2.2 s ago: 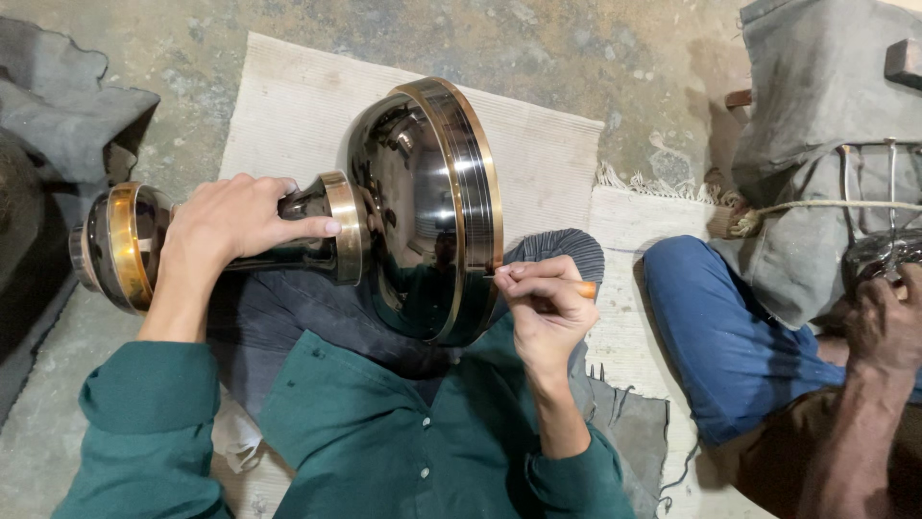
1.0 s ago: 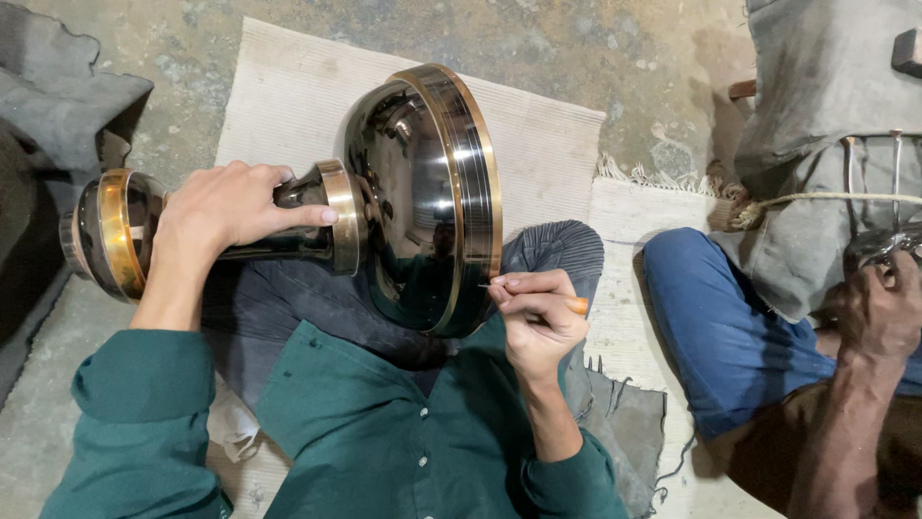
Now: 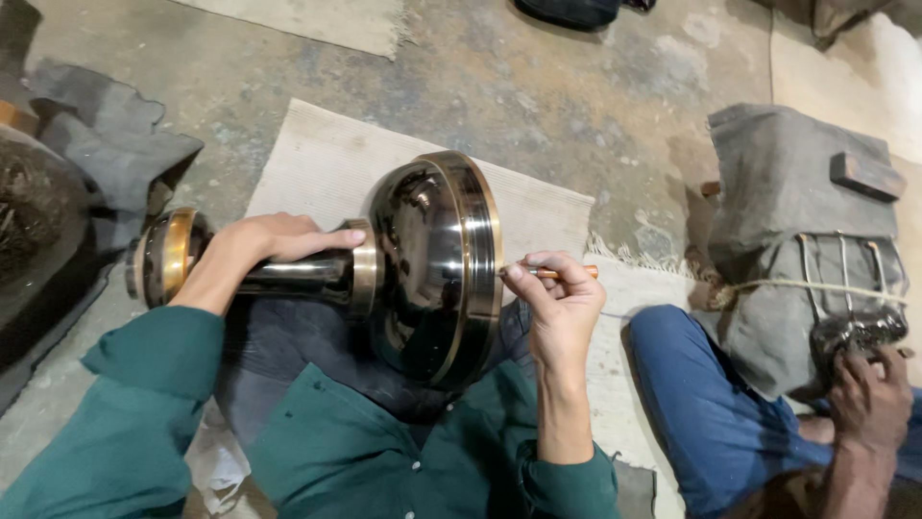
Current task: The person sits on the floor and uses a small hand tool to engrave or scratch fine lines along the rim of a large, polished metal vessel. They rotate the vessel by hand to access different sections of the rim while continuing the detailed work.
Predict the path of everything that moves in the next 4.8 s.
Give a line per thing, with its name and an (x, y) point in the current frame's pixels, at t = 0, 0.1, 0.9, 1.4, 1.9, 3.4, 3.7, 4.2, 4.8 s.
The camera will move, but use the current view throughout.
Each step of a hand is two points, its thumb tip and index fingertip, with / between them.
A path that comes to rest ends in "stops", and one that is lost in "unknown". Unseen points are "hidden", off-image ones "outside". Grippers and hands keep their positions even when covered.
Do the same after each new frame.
orange-handled engraving tool: (545, 272) (545, 275) (543, 274) (541, 284) (542, 290) (538, 307) (536, 313) (537, 322) (552, 330)
left hand: (354, 241)/(310, 247) (356, 240)/(309, 243) (363, 240)/(318, 241) (367, 236)/(324, 226) (366, 237)/(322, 235) (361, 235)/(321, 233) (366, 235)/(324, 235) (365, 235)/(320, 232) (356, 230)/(314, 240)
right hand: (514, 273)/(526, 263) (512, 271)/(527, 263) (508, 268)/(516, 269) (504, 276)/(513, 285) (504, 286)/(513, 294) (499, 299)/(509, 314) (496, 304)/(508, 320) (494, 313)/(508, 331) (505, 328)/(515, 311)

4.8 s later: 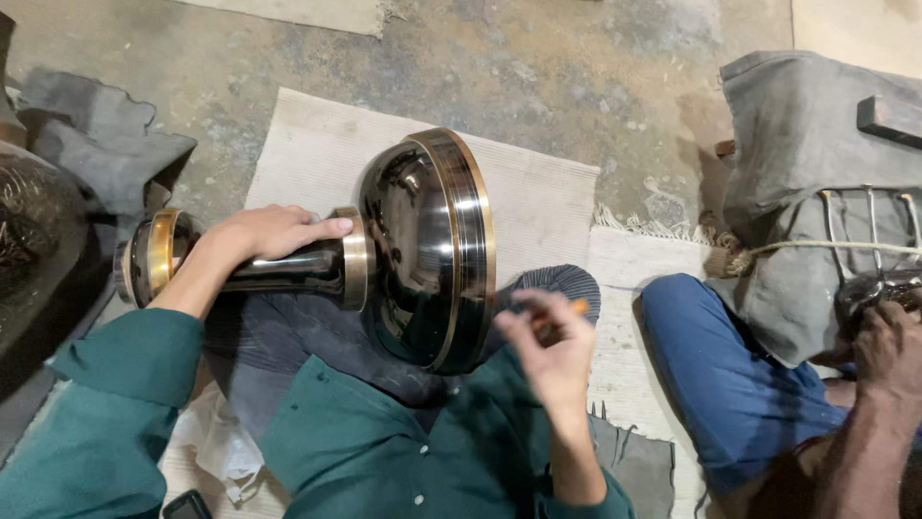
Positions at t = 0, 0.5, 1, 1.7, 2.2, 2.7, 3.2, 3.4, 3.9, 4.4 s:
polished black and brass vessel: (392, 254) (388, 232) (402, 256) (433, 252) (444, 249) (450, 239) (456, 239) (453, 234) stops
orange-handled engraving tool: (552, 319) (541, 256) (539, 203) (527, 397) (497, 429) (603, 439) (644, 393) (640, 389) (643, 382) (639, 391)
left hand: (347, 227)/(309, 238) (332, 206)/(303, 245) (377, 291)/(405, 316) (368, 243)/(328, 220) (423, 186)/(395, 143) (396, 199)/(351, 197) (395, 235)/(354, 255) (392, 239)/(352, 260) (394, 236)/(353, 262) (387, 236)/(344, 257)
right hand: (503, 319)/(513, 301) (498, 251)/(508, 244) (512, 190)/(522, 174) (488, 408)/(489, 372) (452, 486)/(471, 398) (562, 420)/(582, 386) (615, 373)/(620, 358) (615, 368)/(619, 353) (618, 360)/(625, 346) (629, 363)/(619, 364)

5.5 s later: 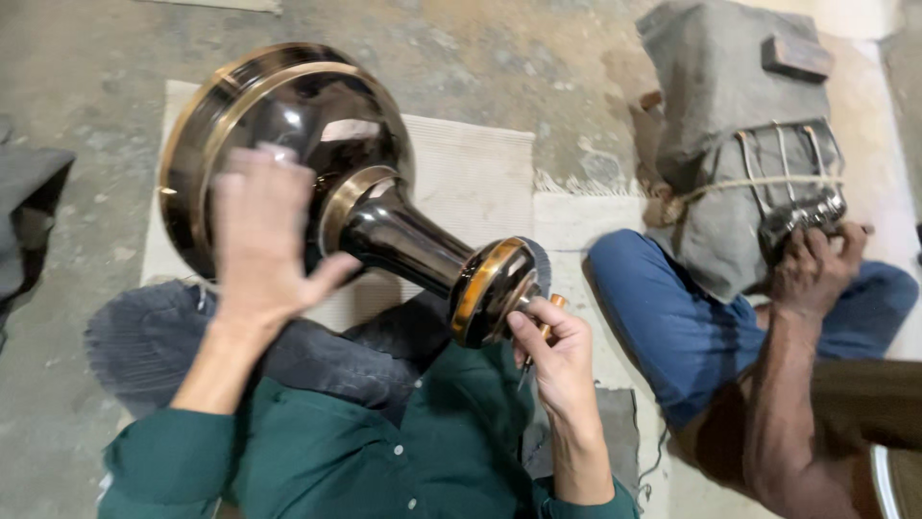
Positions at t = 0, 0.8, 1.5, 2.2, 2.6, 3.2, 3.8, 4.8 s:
polished black and brass vessel: (329, 190) (357, 207) (404, 222) (393, 220) (391, 191) (414, 172) (410, 184) (412, 184)
orange-handled engraving tool: (543, 333) (565, 366) (597, 345) (554, 229) (538, 222) (454, 179) (447, 193) (447, 195)
left hand: (356, 258)/(294, 160) (411, 295)/(422, 212) (335, 211)/(331, 227) (356, 270)/(351, 289) (385, 251)/(375, 277) (402, 250)/(392, 266) (398, 257)/(391, 270) (399, 249)/(390, 267)
right hand: (511, 317)/(507, 317) (542, 351)/(539, 344) (587, 323)/(577, 316) (544, 215)/(531, 221) (517, 212)/(526, 193) (426, 183)/(442, 156) (425, 195)/(439, 199) (424, 195)/(444, 207)

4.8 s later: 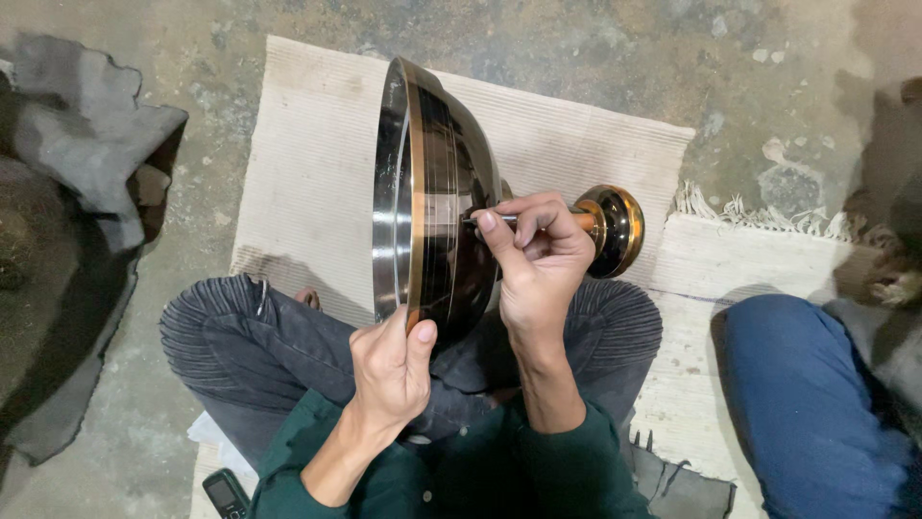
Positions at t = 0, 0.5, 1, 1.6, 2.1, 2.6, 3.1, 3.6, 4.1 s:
polished black and brass vessel: (461, 213) (462, 213) (461, 210) (464, 207) (465, 204) (468, 201) (470, 199) (474, 191) (477, 187)
left hand: (430, 316)/(427, 322) (430, 307)/(428, 317) (427, 297)/(425, 311) (430, 297)/(431, 301) (430, 289)/(428, 306) (432, 277)/(427, 296) (433, 265)/(430, 287) (437, 245)/(436, 268) (439, 237)/(433, 268)

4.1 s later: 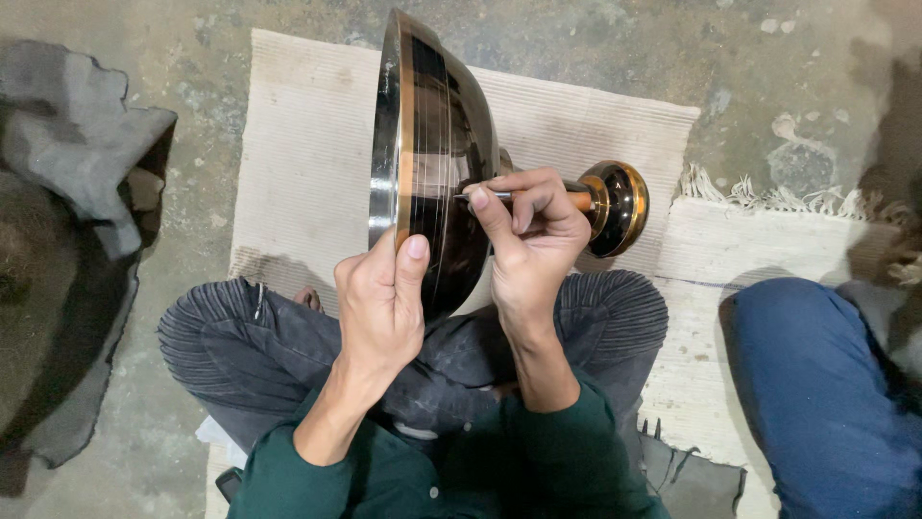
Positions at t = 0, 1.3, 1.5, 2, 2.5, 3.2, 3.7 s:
left hand: (418, 232)/(416, 264) (417, 204)/(421, 228) (417, 205)/(425, 224) (419, 194)/(422, 223) (414, 177)/(419, 215) (417, 163)/(418, 200) (413, 157)/(418, 192)
right hand: (479, 192)/(511, 226) (475, 200)/(513, 239) (478, 196)/(514, 235) (477, 199)/(512, 240) (472, 202)/(511, 242) stops

